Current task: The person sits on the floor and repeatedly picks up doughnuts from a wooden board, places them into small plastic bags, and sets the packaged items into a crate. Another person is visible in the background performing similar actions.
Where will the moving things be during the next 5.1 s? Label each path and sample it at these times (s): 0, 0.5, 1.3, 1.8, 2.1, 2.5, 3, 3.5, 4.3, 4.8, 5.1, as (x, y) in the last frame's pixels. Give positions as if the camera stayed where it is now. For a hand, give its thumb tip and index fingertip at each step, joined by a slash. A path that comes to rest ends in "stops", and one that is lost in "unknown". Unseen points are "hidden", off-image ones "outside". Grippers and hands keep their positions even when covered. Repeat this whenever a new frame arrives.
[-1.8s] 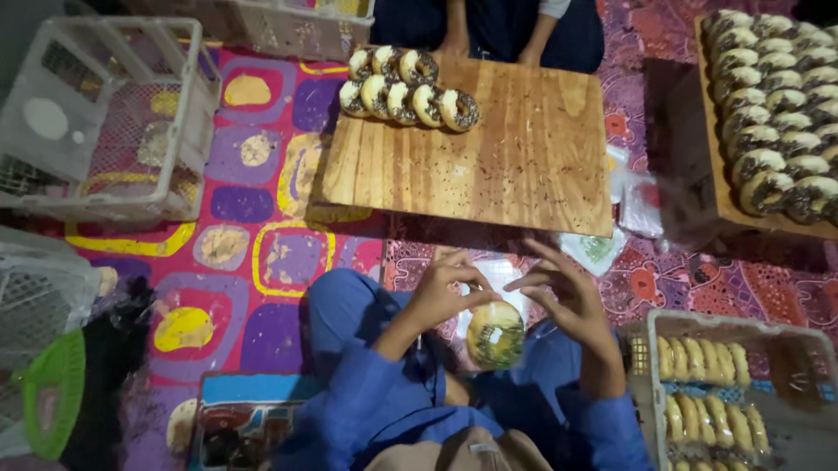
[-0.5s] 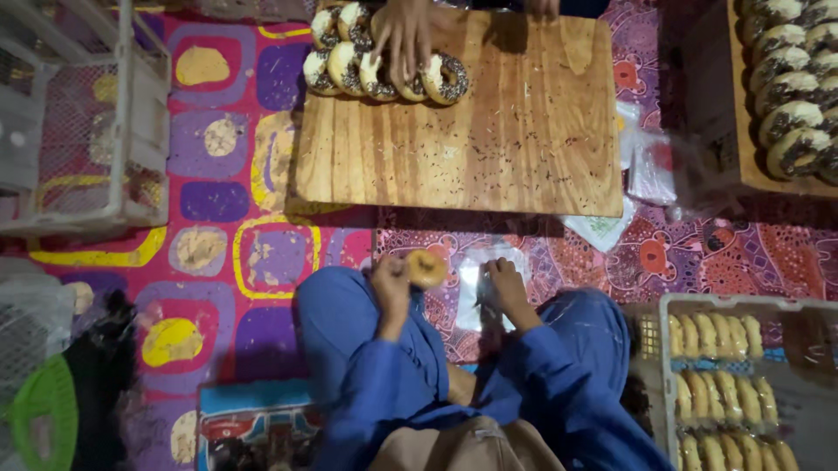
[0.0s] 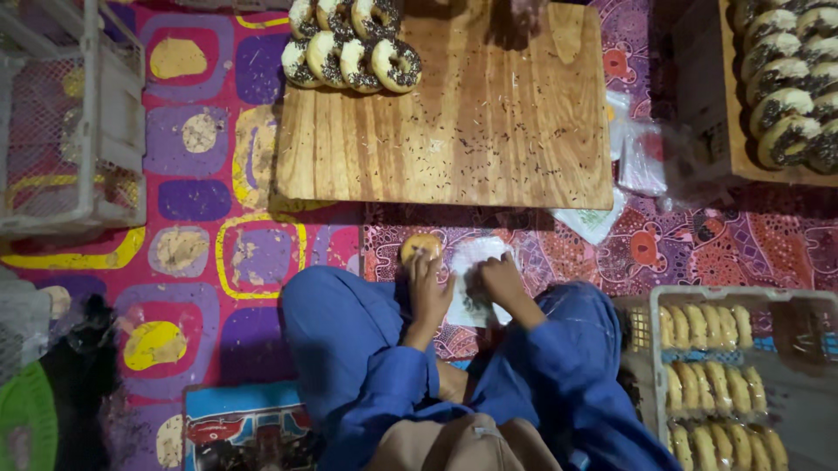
chocolate and white sprinkled doughnut: (395, 65) (395, 65) (458, 134) (415, 274) (395, 255) (485, 338) (437, 307) (386, 276) (412, 247) stops
clear bag with green logo: (477, 284) (387, 238) (335, 262) (416, 263) (395, 245) (487, 325) (442, 301) (387, 276) (412, 247) stops
clear bag with green logo: hidden hidden hidden hidden hidden hidden hidden hidden (468, 280) (382, 230) (275, 266)
left hand: (457, 270)/(442, 251) (355, 219)/(368, 209) (290, 256)/(314, 242) (366, 263)/(393, 229) (393, 261)/(382, 225) (455, 294)/(454, 282) (431, 329)/(437, 309) (351, 260)/(349, 261) (440, 260)/(423, 237) (362, 221)/(362, 208) (239, 269)/(253, 255)
right hand: (477, 287)/(483, 278) (405, 269)/(399, 238) (459, 170)/(482, 116) (410, 291)/(470, 229) (423, 266)/(449, 220) (498, 288)/(494, 244) (480, 319)/(480, 306) (409, 254)/(408, 253) (471, 282)/(475, 275) (411, 262)/(403, 229) (339, 81)/(384, 44)

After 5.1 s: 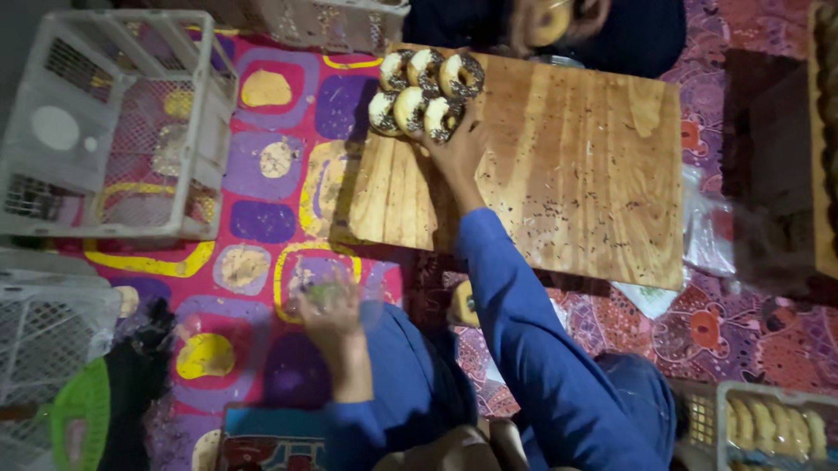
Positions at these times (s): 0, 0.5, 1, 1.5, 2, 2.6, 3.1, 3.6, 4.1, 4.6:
chocolate and white sprinkled doughnut: (444, 119) (513, 194) (515, 211) (507, 233) (478, 334) (458, 330) (489, 360) (577, 442) (539, 412) (420, 419)
clear bag with green logo: (330, 298) (361, 308) (408, 290) (397, 304) (464, 319) (454, 334) (491, 365) (580, 453) (541, 422) (420, 422)
left hand: (297, 298)/(311, 284) (329, 302)/(347, 283) (375, 283)/(396, 267) (367, 295)/(387, 279) (424, 313)/(445, 282) (471, 353)/(482, 294) (461, 349)/(479, 329) (560, 451)/(560, 442) (517, 449)/(524, 448) (391, 362)/(395, 368)
right hand: (422, 131)/(472, 102) (540, 226)/(570, 179) (514, 224)/(563, 198) (488, 245)/(545, 204) (465, 365)/(531, 323) (474, 363)/(535, 326) (504, 374)/(532, 350) (611, 430)/(607, 409) (549, 414)/(547, 399) (437, 382)/(446, 384)

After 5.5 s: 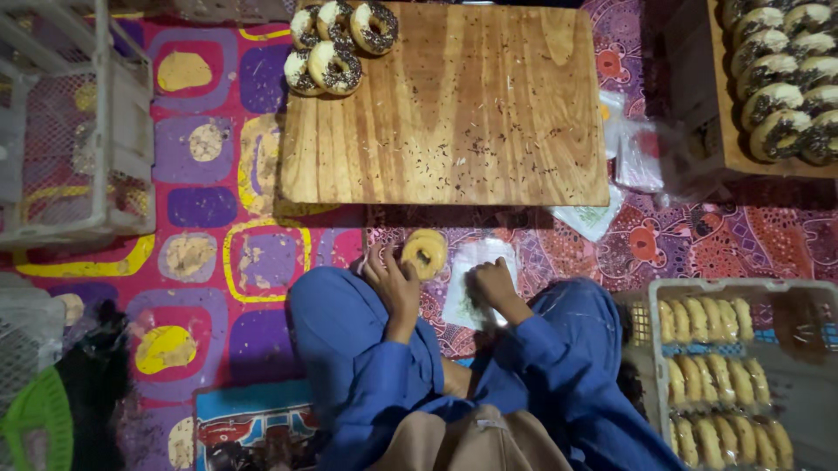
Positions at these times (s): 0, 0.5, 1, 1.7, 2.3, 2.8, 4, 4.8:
chocolate and white sprinkled doughnut: (334, 68) (334, 68) (331, 48) (434, 120) (433, 300) (421, 294) (511, 342) (389, 383)
clear bag with green logo: (477, 284) (478, 269) (292, 277) (344, 265) (395, 249) (419, 261) (488, 304) (389, 360)
left hand: (411, 261)/(398, 246) (484, 279)/(479, 258) (252, 277)/(258, 257) (308, 256)/(325, 246) (355, 249)/(396, 218) (379, 262)/(388, 219) (485, 334)/(476, 328) (355, 317)/(359, 321)
right hand: (474, 282)/(475, 280) (468, 282)/(478, 234) (330, 74)/(377, 25) (422, 150)/(473, 106) (432, 309)/(502, 245) (418, 298)/(489, 228) (496, 334)/(493, 317) (400, 324)/(415, 325)

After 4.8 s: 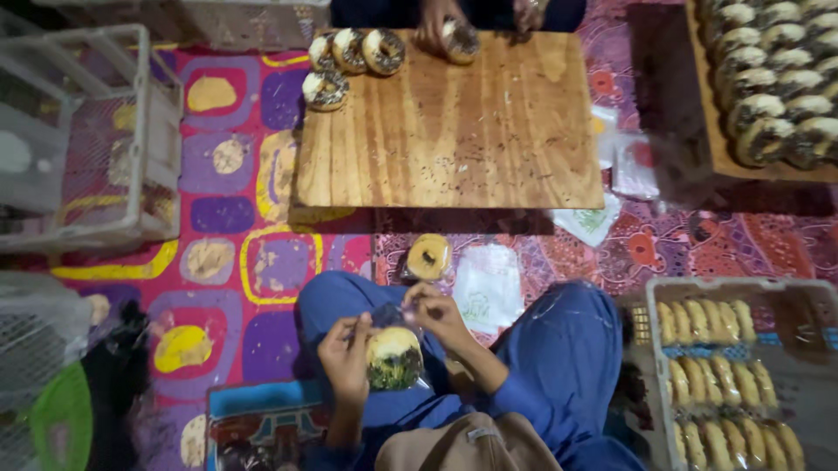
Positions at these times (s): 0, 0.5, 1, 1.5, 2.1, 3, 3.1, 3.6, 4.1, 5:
doughnut in a clear bag: hidden hidden hidden (537, 288) (642, 386) hidden hidden hidden hidden hidden
chocolate and white sprinkled doughnut: hidden hidden hidden (532, 306) (629, 402) hidden hidden hidden hidden hidden
chocolate and white sprinkled doughnut: (428, 256) (428, 256) (472, 285) (532, 323) (633, 420) hidden hidden hidden hidden hidden
chocolate and white sprinkled doughnut: (393, 357) (377, 321) (429, 255) (520, 344) (604, 435) hidden hidden hidden hidden hidden
clear bag with green logo: hidden hidden hidden (532, 306) (629, 402) hidden hidden hidden hidden hidden
clear bag with green logo: (428, 258) (428, 258) (472, 286) (531, 323) (630, 419) hidden hidden hidden hidden hidden
clear bag with green logo: (393, 353) (377, 323) (429, 255) (520, 344) (604, 435) hidden hidden hidden hidden hidden
left hand: (361, 313)/(365, 318) (363, 333)/(356, 339) (429, 237)/(425, 234) (511, 357)/(499, 273) (599, 456)/(657, 390) (513, 298)/(513, 280) (509, 299)/(510, 285) (491, 298)/(493, 288) (490, 302)/(491, 292) (488, 302)/(490, 295)
right hand: (403, 318)/(417, 320) (396, 324)/(408, 331) (423, 246)/(451, 238) (507, 356)/(557, 297) (589, 447)/(632, 402) outside/(693, 464) outside/(695, 465) (768, 469)/(743, 455) outside/(785, 457) (796, 449)/(786, 445)

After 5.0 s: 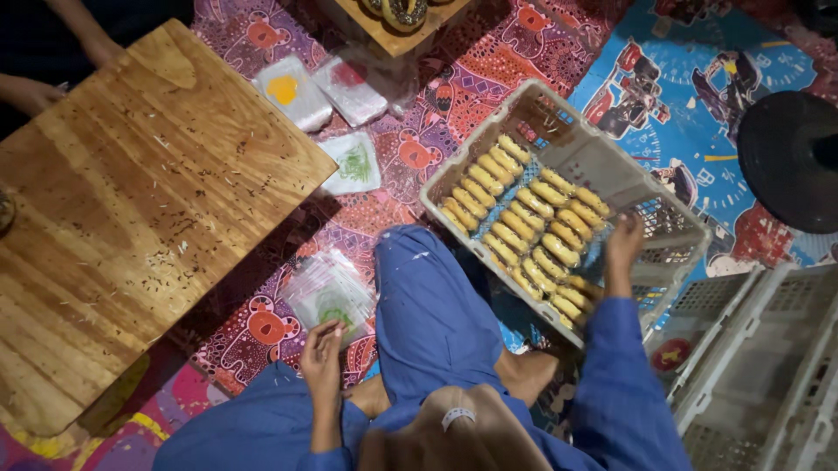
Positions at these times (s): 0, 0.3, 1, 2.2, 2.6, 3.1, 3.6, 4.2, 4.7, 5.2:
clear bag with green logo: (329, 300) (329, 300) (329, 300) (329, 300) (329, 300) (329, 300) (333, 315) (326, 321) (326, 329) outside
left hand: (338, 331)/(336, 321) (330, 346)/(327, 335) (318, 363)/(316, 353) (328, 357)/(326, 346) (278, 399)/(264, 392) (247, 420)/(237, 408) (305, 374)/(308, 365) (322, 370)/(321, 359) (323, 323)/(330, 314) outside
right hand: (619, 211)/(615, 208) (550, 247)/(535, 259) (537, 231)/(508, 245) (582, 262)/(566, 278) (554, 237)/(542, 250) (376, 301)/(361, 291) (318, 318)/(310, 302) (323, 320)/(322, 305) (359, 328)/(327, 321) (39, 401)/(22, 374)

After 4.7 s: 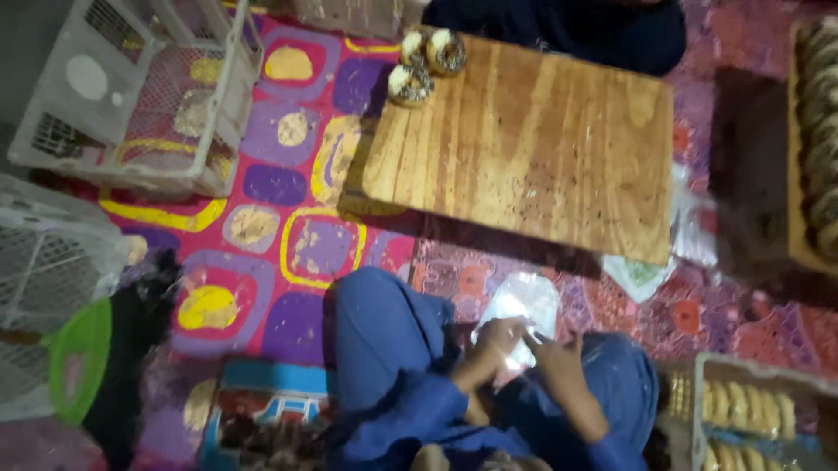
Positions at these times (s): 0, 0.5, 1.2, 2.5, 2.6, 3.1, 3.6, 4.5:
chocolate and white sprinkled doughnut: (410, 85) (410, 85) (410, 85) (519, 296) (522, 296) (484, 280) (518, 366) (451, 339)
clear bag with green logo: (516, 330) (296, 218) (336, 260) (491, 287) (492, 286) (482, 281) (522, 367) (452, 339)
left hand: (534, 328)/(539, 329) (273, 214)/(275, 200) (305, 246)/(305, 235) (469, 268)/(456, 237) (476, 276)/(453, 237) (490, 296)/(486, 242) (531, 328)/(529, 309) (448, 291)/(447, 290)
right hand: (531, 358)/(522, 327) (402, 166)/(409, 146) (491, 172)/(525, 137) (501, 319)/(601, 286) (501, 319)/(606, 286) (501, 322)/(584, 280) (547, 352)/(549, 307) (493, 330)/(490, 304)

